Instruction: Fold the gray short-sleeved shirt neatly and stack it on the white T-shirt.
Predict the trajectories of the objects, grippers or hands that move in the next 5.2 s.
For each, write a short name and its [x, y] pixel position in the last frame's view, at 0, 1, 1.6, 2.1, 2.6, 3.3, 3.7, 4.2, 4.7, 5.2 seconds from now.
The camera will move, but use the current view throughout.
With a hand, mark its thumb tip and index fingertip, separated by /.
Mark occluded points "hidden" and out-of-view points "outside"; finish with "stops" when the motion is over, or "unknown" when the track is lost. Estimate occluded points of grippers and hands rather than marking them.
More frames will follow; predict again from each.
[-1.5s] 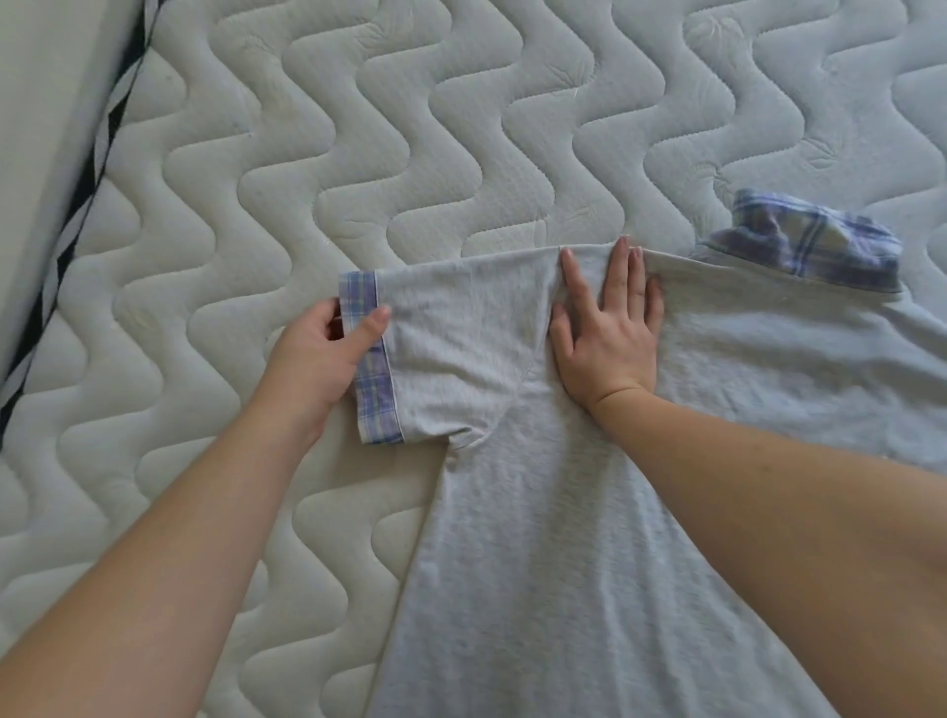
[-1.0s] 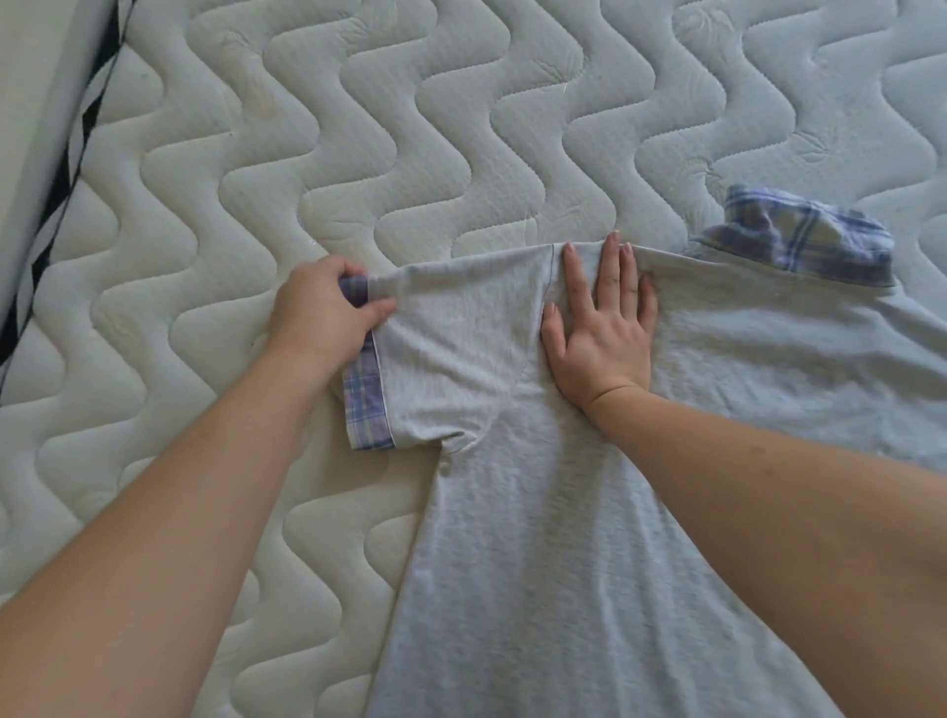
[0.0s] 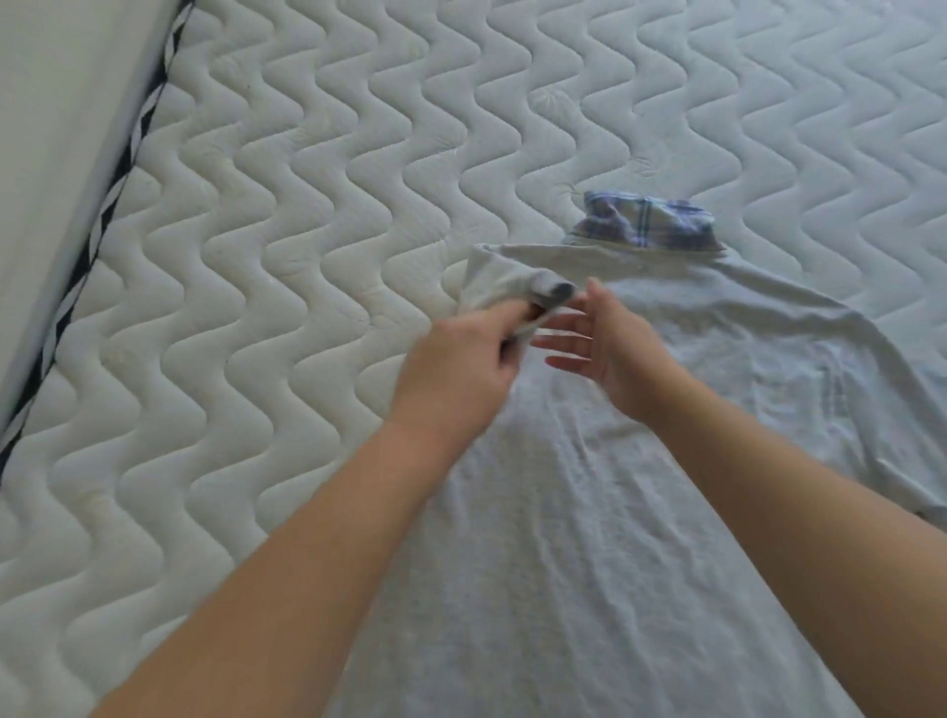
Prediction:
gray short-sleeved shirt with plaid trim: [651, 481] [694, 506] [698, 511] [689, 515] [711, 539] [727, 558] [710, 544] [712, 551] [700, 538] [704, 523]
left hand: [523, 334]/[545, 306] [542, 278]/[520, 257] [517, 307]/[495, 291] [508, 430]/[488, 434] [505, 579]/[480, 563] outside/[495, 717] outside outside [491, 559]/[464, 538] [541, 317]/[514, 320]
right hand: [587, 283]/[545, 303] [668, 343]/[681, 337] [587, 471]/[614, 470] [525, 535]/[537, 537] [497, 698]/[498, 678] outside outside outside [594, 540]/[608, 526] [614, 446]/[618, 432]

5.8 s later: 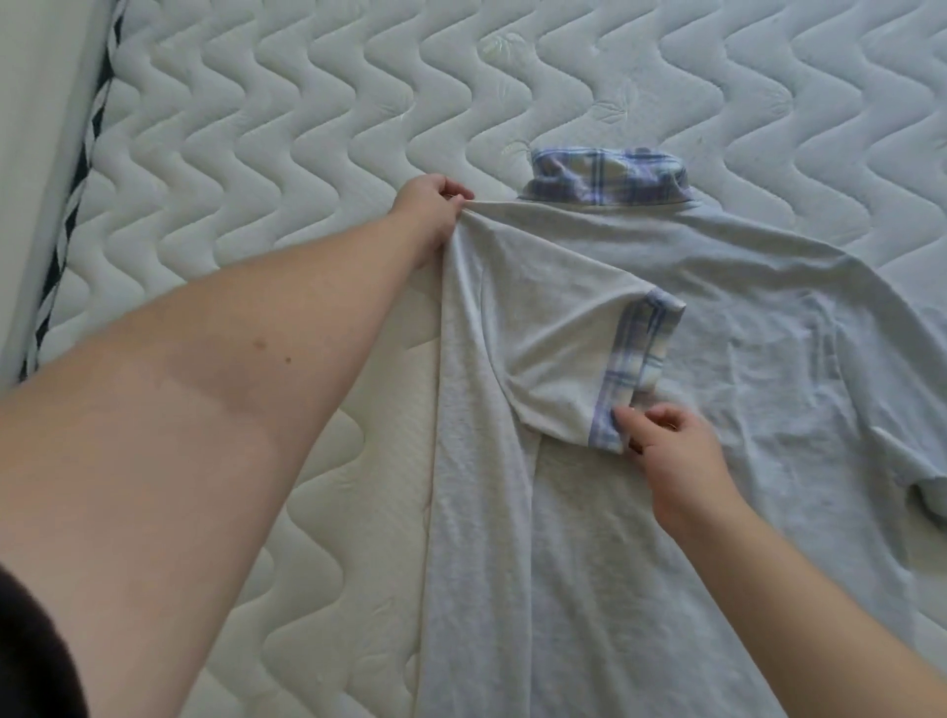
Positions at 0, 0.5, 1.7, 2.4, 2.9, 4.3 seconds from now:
gray short-sleeved shirt with plaid trim: [658, 481] [660, 482] [663, 512] [659, 501] [662, 527] [656, 480]
left hand: [460, 197]/[468, 202] [468, 212]/[470, 219] [434, 468]/[432, 470] outside [435, 599]/[425, 578] [470, 211]/[466, 209]
right hand: [613, 402]/[633, 410] [644, 275]/[649, 286] [499, 577]/[524, 580] outside [543, 609]/[554, 584] [526, 411]/[531, 419]

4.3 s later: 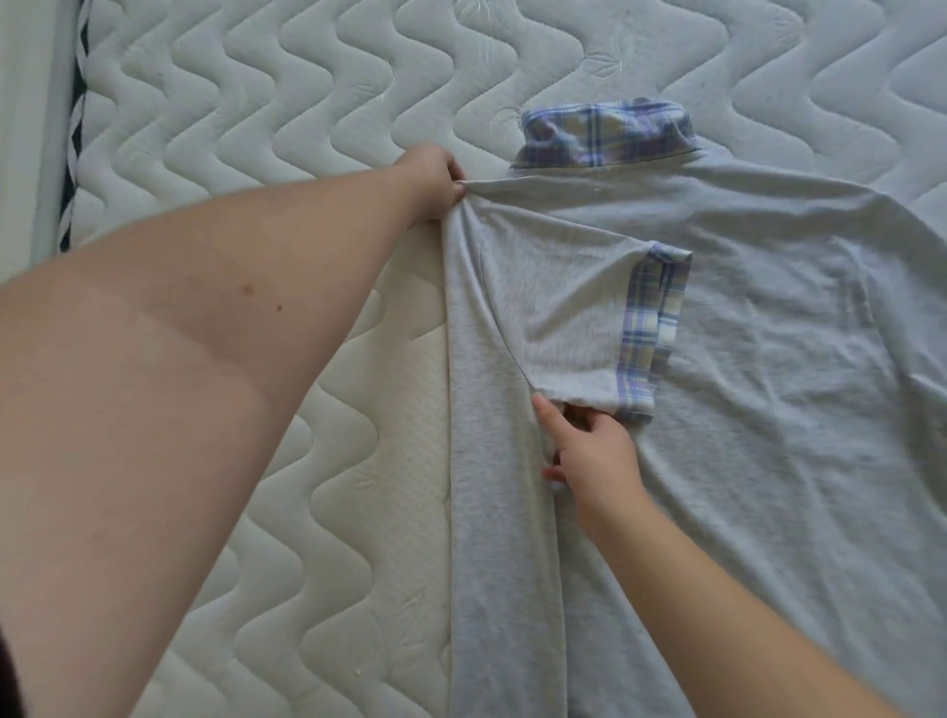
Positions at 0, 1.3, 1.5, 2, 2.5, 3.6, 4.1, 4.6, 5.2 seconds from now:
gray short-sleeved shirt with plaid trim: [681, 452] [699, 474] [697, 475] [697, 474] [702, 486] [767, 459] [641, 464] [637, 455] [619, 459]
left hand: [462, 189]/[458, 187] [661, 312]/[629, 284] [551, 334]/[543, 336] [577, 344]/[565, 291] [780, 301]/[787, 238] [843, 178]/[856, 175] [797, 220]/[737, 233] [765, 261]/[729, 246] [659, 274]/[646, 265]
right hand: [538, 392]/[545, 400] [611, 413]/[625, 365] [626, 422]/[627, 372] [631, 460]/[611, 436] [915, 343]/[921, 302] outside [725, 357]/[732, 313] [753, 421]/[745, 371] [696, 437]/[694, 367]

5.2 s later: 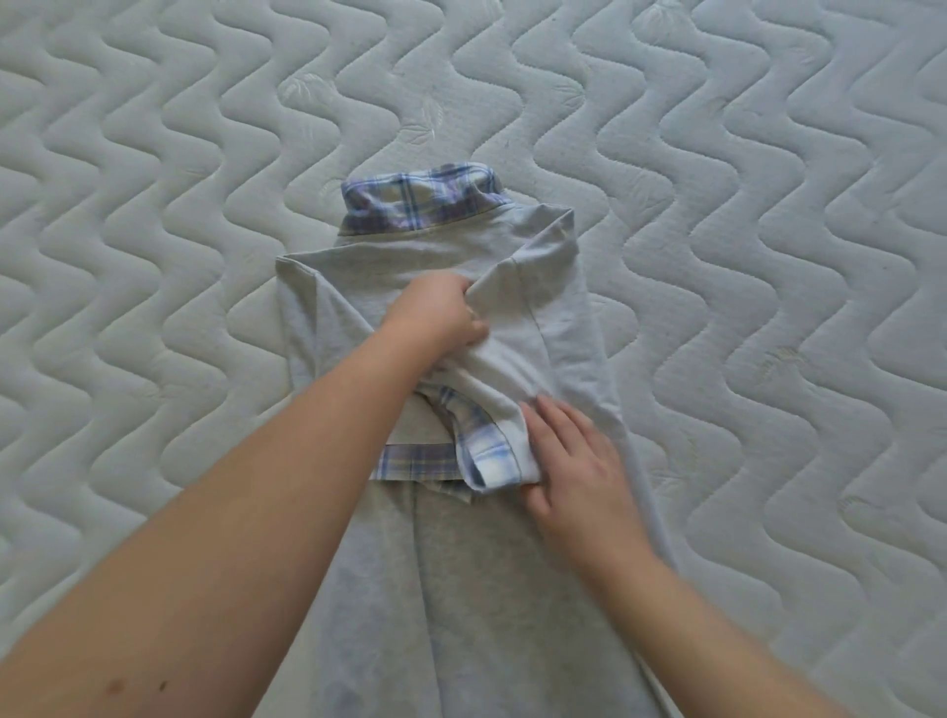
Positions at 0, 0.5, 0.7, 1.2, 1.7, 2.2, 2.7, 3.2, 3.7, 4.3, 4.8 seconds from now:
left hand: [488, 319]/[478, 312] [590, 233]/[549, 231] [567, 226]/[553, 244] [553, 306]/[554, 303] [621, 550]/[595, 560] [640, 609]/[615, 599] outside outside outside outside [583, 586]/[569, 567]
right hand: [532, 473]/[525, 405] [558, 500]/[576, 400] [550, 506]/[591, 435] [555, 522]/[587, 429] outside/[730, 714] outside outside outside outside outside outside

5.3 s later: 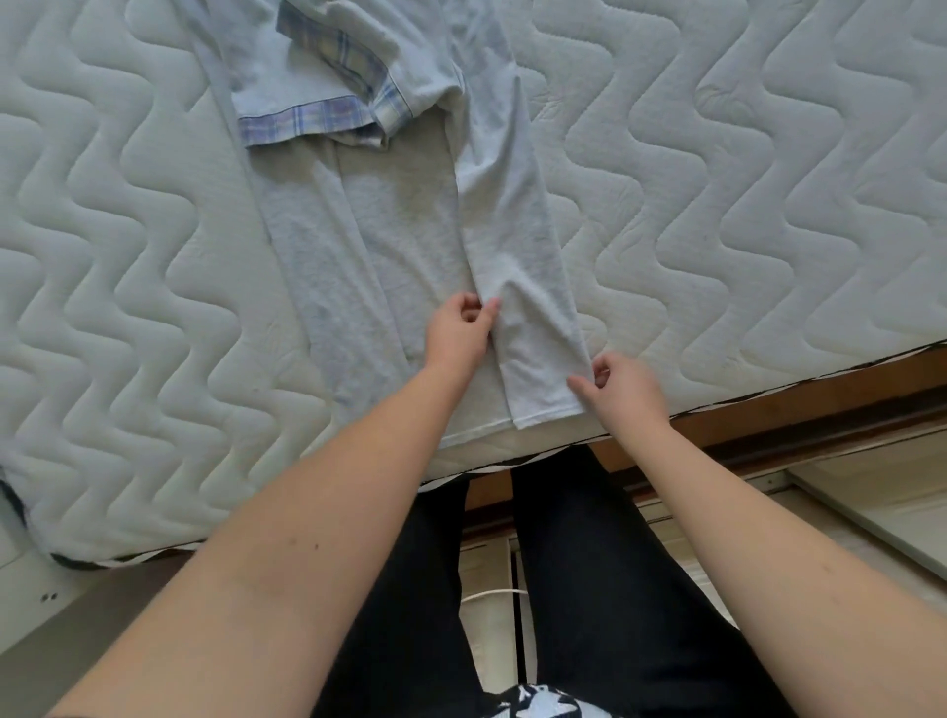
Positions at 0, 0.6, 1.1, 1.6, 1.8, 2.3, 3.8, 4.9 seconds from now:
gray short-sleeved shirt with plaid trim: [392, 163] [393, 159] [394, 161] [387, 155] [387, 154] [378, 144] [381, 165] [380, 164]
left hand: [496, 302]/[488, 314] [497, 334]/[486, 343] [478, 137]/[462, 142] [466, 110]/[435, 121] [426, 124]/[422, 129] outside outside outside
right hand: [571, 374]/[587, 381] [570, 364]/[598, 365] [533, 220]/[556, 193] [496, 96]/[517, 87] [503, 88]/[514, 88] [368, 59]/[405, 27] [456, 3]/[481, 1] outside

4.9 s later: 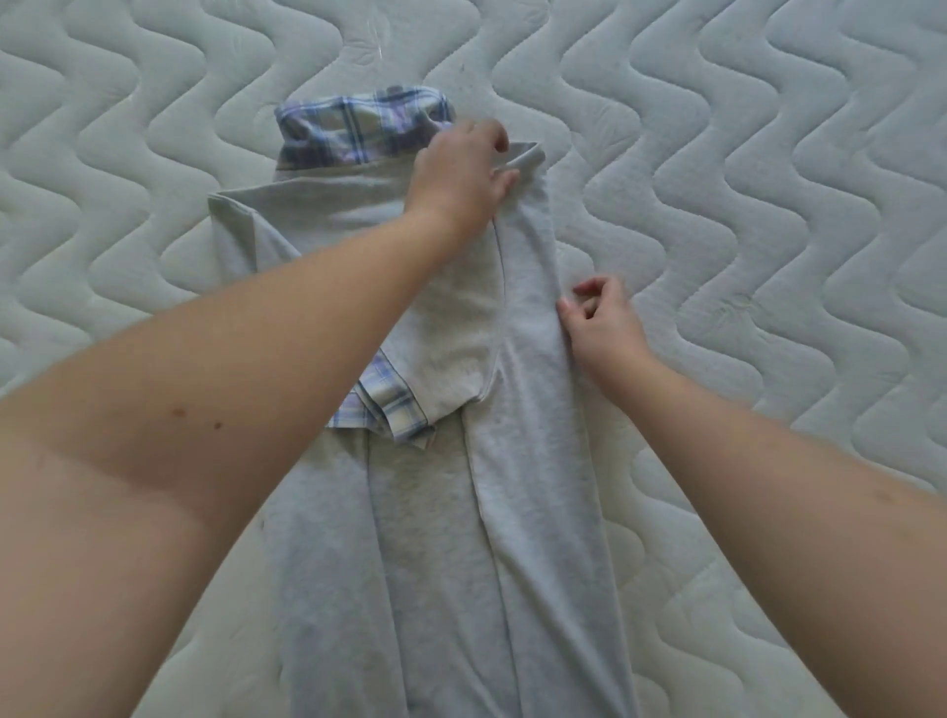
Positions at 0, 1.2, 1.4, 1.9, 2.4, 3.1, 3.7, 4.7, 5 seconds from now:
left hand: [507, 171]/[496, 152] [535, 636]/[517, 641] [532, 651]/[522, 687] outside [482, 599]/[480, 606] [479, 394]/[463, 450] [537, 161]/[514, 172] [536, 157]/[525, 165] [527, 139]/[516, 131]
right hand: [561, 295]/[572, 291] [620, 598]/[619, 610] [593, 636]/[615, 654] outside [592, 543]/[612, 522] [553, 307]/[566, 314] [543, 268]/[558, 276] [550, 247]/[563, 287] [541, 204]/[572, 205]

